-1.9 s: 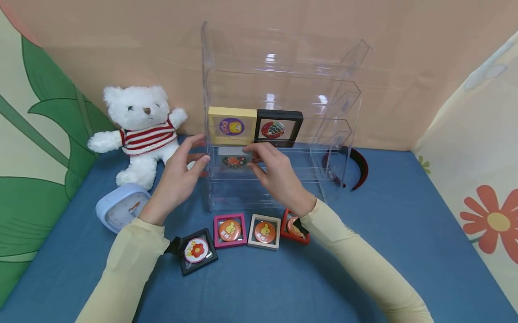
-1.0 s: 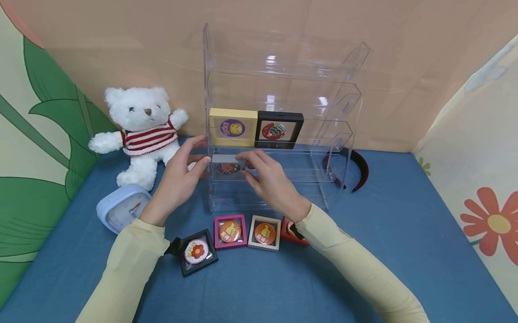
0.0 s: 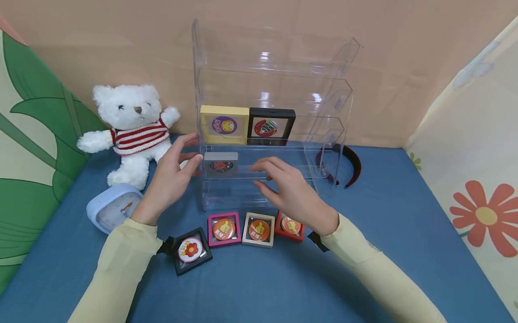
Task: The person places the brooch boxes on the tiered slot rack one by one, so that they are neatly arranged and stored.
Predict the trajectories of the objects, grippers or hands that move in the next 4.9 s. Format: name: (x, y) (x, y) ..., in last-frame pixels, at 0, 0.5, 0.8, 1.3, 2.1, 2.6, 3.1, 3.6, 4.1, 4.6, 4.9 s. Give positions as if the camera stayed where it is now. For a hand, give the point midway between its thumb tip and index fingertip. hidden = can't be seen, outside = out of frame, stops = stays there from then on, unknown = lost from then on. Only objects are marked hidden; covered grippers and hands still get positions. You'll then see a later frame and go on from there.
right hand: (249, 180) (266, 197) (274, 207) (291, 218) (305, 227) (300, 227) stops

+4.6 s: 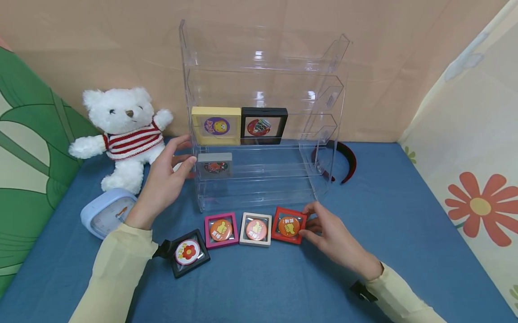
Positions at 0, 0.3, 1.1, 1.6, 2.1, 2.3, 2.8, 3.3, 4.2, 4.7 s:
red brooch box: (289, 226) (289, 226) (287, 213) (277, 191) (267, 172) (265, 167) (257, 158) (251, 159) (248, 163) (248, 163)
right hand: (297, 225) (297, 223) (296, 212) (289, 190) (280, 169) (278, 164) (268, 155) (259, 157) (257, 161) (260, 161)

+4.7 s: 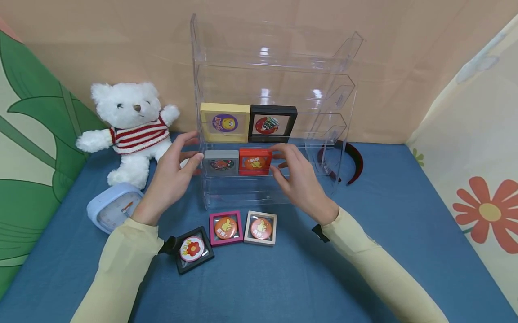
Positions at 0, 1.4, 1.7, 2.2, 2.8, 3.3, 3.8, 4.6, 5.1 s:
cream white brooch box: (261, 228) (261, 228) (261, 228) (260, 227) (261, 227) (261, 228) (261, 228) (261, 229) (265, 217)
right hand: (268, 160) (268, 223) (268, 229) (268, 230) (267, 230) (268, 231) (269, 229) (270, 221) (275, 211)

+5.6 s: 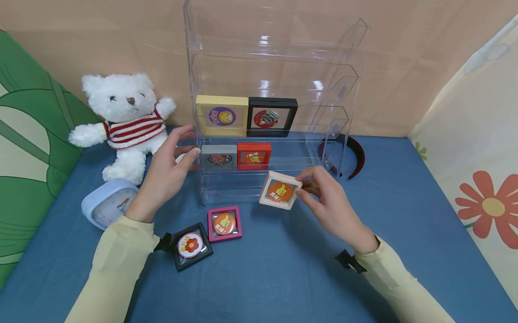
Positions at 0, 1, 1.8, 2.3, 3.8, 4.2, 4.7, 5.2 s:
cream white brooch box: (280, 191) (293, 159) (290, 150) (287, 152) (286, 156) stops
right hand: (292, 188) (307, 157) (301, 145) (297, 147) (296, 155) (298, 164) (276, 199) (256, 218)

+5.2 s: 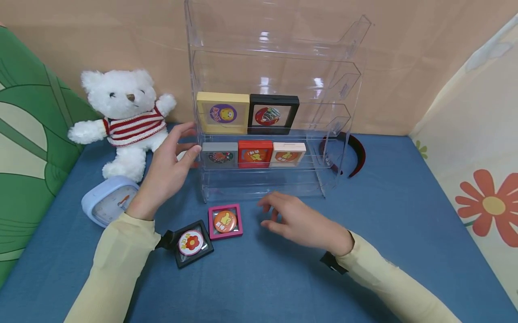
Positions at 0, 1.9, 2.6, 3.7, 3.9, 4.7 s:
right hand: (257, 216) (235, 218) (236, 220) (232, 218) stops

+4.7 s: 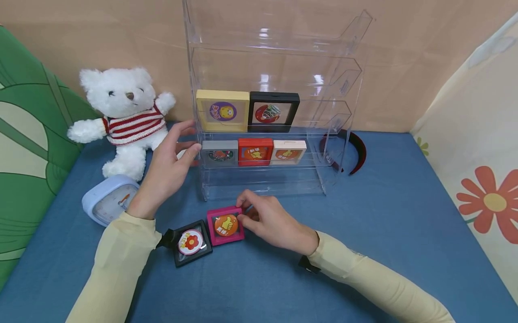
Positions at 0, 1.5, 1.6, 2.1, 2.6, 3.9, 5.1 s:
pink brooch box: (226, 225) (309, 153) (315, 151) (330, 138) (328, 138) (322, 149) (316, 152)
right hand: (234, 215) (324, 146) (330, 142) (347, 130) (342, 130) (331, 141) (319, 155)

